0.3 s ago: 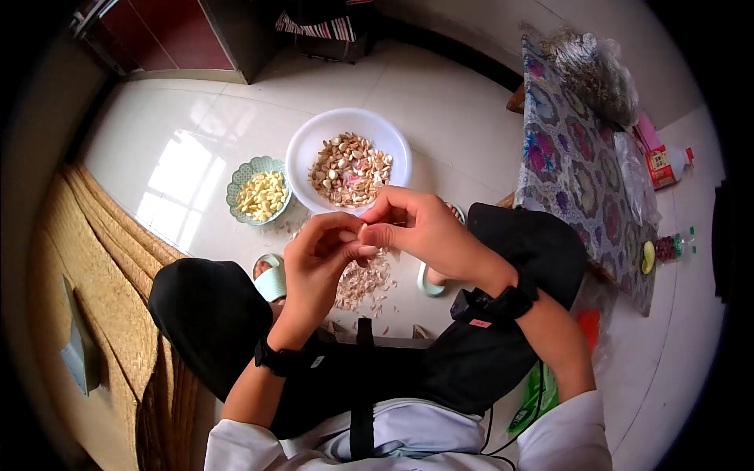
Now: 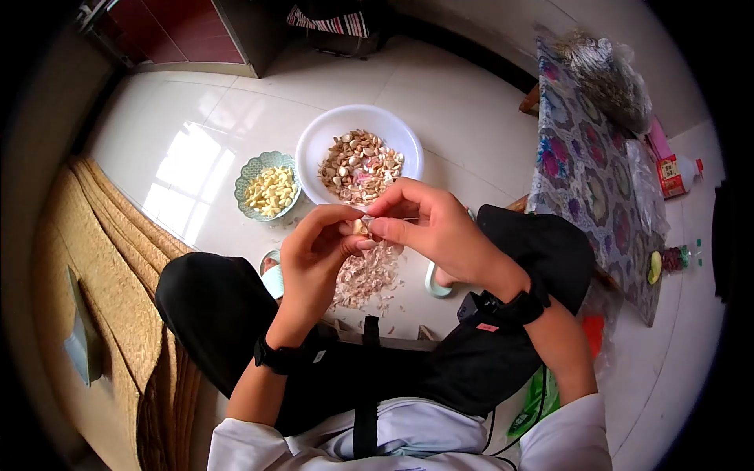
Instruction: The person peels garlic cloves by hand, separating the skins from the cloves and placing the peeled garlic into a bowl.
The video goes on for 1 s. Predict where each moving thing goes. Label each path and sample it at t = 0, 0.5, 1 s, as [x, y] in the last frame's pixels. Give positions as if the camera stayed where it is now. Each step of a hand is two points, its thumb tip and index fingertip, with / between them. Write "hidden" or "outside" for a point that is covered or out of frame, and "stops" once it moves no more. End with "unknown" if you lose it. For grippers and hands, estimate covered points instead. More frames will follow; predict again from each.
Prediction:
left hand: [361, 237]/[355, 214] [354, 244]/[356, 231] [342, 243]/[350, 238]
right hand: [376, 224]/[374, 220] [379, 239]/[377, 237] [372, 249]/[373, 242]

